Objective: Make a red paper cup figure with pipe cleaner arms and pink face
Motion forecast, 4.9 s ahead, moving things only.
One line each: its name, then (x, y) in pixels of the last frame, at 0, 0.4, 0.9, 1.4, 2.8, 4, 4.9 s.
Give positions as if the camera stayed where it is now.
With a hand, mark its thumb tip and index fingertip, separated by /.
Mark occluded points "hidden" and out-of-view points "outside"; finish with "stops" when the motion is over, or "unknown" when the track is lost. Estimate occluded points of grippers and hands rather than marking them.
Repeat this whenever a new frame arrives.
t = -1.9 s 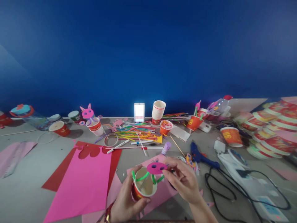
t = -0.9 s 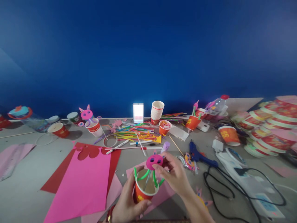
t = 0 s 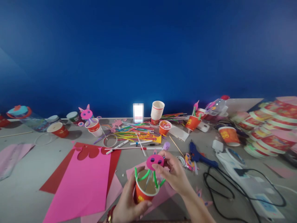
left hand: (149, 203)/(143, 169) (150, 204)/(142, 169) (149, 203)/(142, 169) (150, 204)/(142, 170) (149, 203)/(143, 169) (148, 206)/(144, 169) (148, 180)/(153, 163)
right hand: (153, 164)/(157, 165) (152, 164)/(153, 164) (154, 163)/(156, 158) (152, 162)/(154, 163) (152, 161)/(151, 166) stops

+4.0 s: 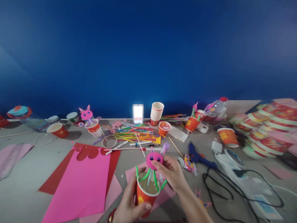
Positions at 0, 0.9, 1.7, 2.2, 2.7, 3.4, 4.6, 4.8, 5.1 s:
red paper cup with green arms: (147, 193) (147, 188) (139, 188) (139, 203) (138, 203) (139, 200) (146, 193) stops
pink paper face: (154, 160) (154, 159) (145, 164) (139, 159) (140, 162) (141, 160) (148, 160) stops
blue hot glue gun: (197, 157) (197, 157) (197, 157) (197, 157) (194, 155) hidden (174, 189) stops
left hand: (147, 206)/(143, 170) (147, 181)/(152, 163) (140, 175)/(144, 164) (139, 171)/(137, 167) (139, 174)/(136, 168) (140, 171)/(139, 166) (144, 172)/(147, 162) stops
right hand: (152, 162)/(153, 166) (153, 160)/(152, 167) (153, 176)/(144, 167) (180, 159)/(175, 155) (202, 161)/(198, 153) unknown

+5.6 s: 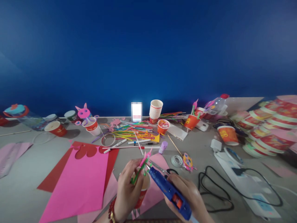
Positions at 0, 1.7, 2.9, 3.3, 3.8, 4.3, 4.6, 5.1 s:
red paper cup with green arms: (142, 192) (141, 202) (142, 203) (141, 203) (144, 204) (142, 215) (138, 216) (141, 215)
pink paper face: (145, 160) (141, 158) (143, 160) (142, 161) (146, 161) (144, 166) (139, 166) (142, 165)
blue hot glue gun: (170, 191) hidden (195, 146) (184, 137) (183, 139) stops
yellow and pink patterned cutout: (188, 162) (188, 162) (188, 162) (188, 162) (188, 162) (197, 164) (192, 195) (191, 207)
left hand: (141, 171)/(145, 161) (140, 169)/(139, 164) (144, 170)/(142, 167) (144, 172)/(142, 171) (145, 172)/(144, 168) (144, 178)/(142, 173) (140, 178)/(138, 173) (142, 178)/(140, 171)

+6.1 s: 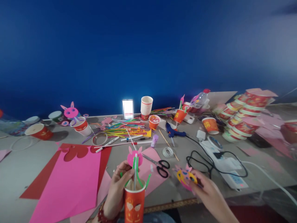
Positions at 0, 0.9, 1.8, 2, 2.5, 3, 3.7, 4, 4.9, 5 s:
red paper cup with green arms: (135, 202) (137, 200) (137, 199) (138, 198) (131, 200) (131, 200) (130, 188) (129, 187) (129, 168) (126, 166)
pink paper face: (135, 159) (137, 158) (137, 158) (137, 158) (132, 158) (139, 156) (136, 155) (137, 154) (142, 136) (134, 134)
yellow and pink patterned cutout: (187, 177) (208, 183) (193, 186) (193, 185) (194, 185) (195, 184) (195, 184) hidden hidden hidden
yellow paper face with ears: (185, 180) (207, 186) (192, 188) (193, 188) (195, 187) (196, 186) (196, 186) hidden hidden hidden
left hand: (135, 169)/(133, 164) (137, 168)/(135, 164) (136, 168)/(135, 163) (137, 168)/(136, 163) (133, 168)/(131, 164) (138, 165)/(137, 160) (135, 164)/(135, 159) (137, 164)/(136, 159) (127, 158)/(133, 153) (122, 153)/(134, 158)
right hand: (187, 178)/(185, 176) (211, 182)/(209, 178) (199, 188)/(194, 177) (186, 189)/(186, 171) (182, 187)/(182, 167) (138, 158)/(138, 152) (136, 155)/(138, 157) (136, 154)/(139, 158) (157, 140)/(150, 140) (150, 146)/(143, 140)

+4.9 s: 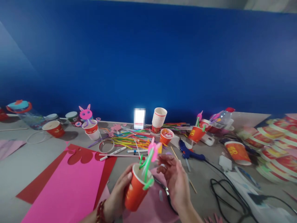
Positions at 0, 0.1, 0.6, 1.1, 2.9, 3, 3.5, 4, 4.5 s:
red paper cup with green arms: (137, 189) (133, 186) (142, 184) (142, 183) (116, 190) stops
pink paper face: (154, 151) (145, 146) (149, 145) (145, 143) hidden hidden hidden (125, 150) (125, 150)
yellow paper scrap with holes: (159, 149) (159, 149) (159, 149) (159, 149) (159, 149) (159, 149) (151, 143) (151, 122) (147, 123)
orange and red straws: hidden hidden hidden hidden hidden hidden (150, 147) (149, 134) (147, 134)
left hand: (134, 174)/(142, 170) (129, 167)/(142, 176) (127, 169)/(142, 167) (139, 179)/(139, 160) unknown
right hand: (172, 159)/(163, 157) (164, 165)/(155, 155) (144, 179)/(150, 153) (143, 178)/(147, 154) (135, 193)/(132, 192) (134, 195)/(132, 191) (133, 197)/(132, 193) (134, 193)/(133, 190) (136, 190)/(133, 189)

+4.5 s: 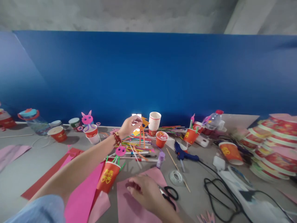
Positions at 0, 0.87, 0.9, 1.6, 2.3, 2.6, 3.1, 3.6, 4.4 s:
yellow paper scrap with holes: (141, 126) (142, 146) (141, 147) (133, 185) (131, 189) (135, 182) (136, 187) (136, 187) (148, 172)
orange and red straws: (142, 136) (143, 161) (143, 162) (151, 158) (140, 126) hidden hidden hidden hidden
left hand: (142, 124)/(142, 123) (142, 134)/(140, 136) (143, 136)/(141, 138) (141, 168)/(139, 168) (141, 132)/(139, 137) (139, 153)/(141, 151) (134, 185)/(133, 183) (136, 188)/(140, 188) (135, 181)/(139, 168)
right hand: (131, 189)/(128, 189) (137, 171)/(137, 165) (137, 170)/(135, 168) (149, 170)/(144, 191) (139, 171)/(138, 177) (148, 164)/(144, 166) (156, 160)/(151, 161) (144, 165)/(143, 162) (163, 159)/(163, 158)

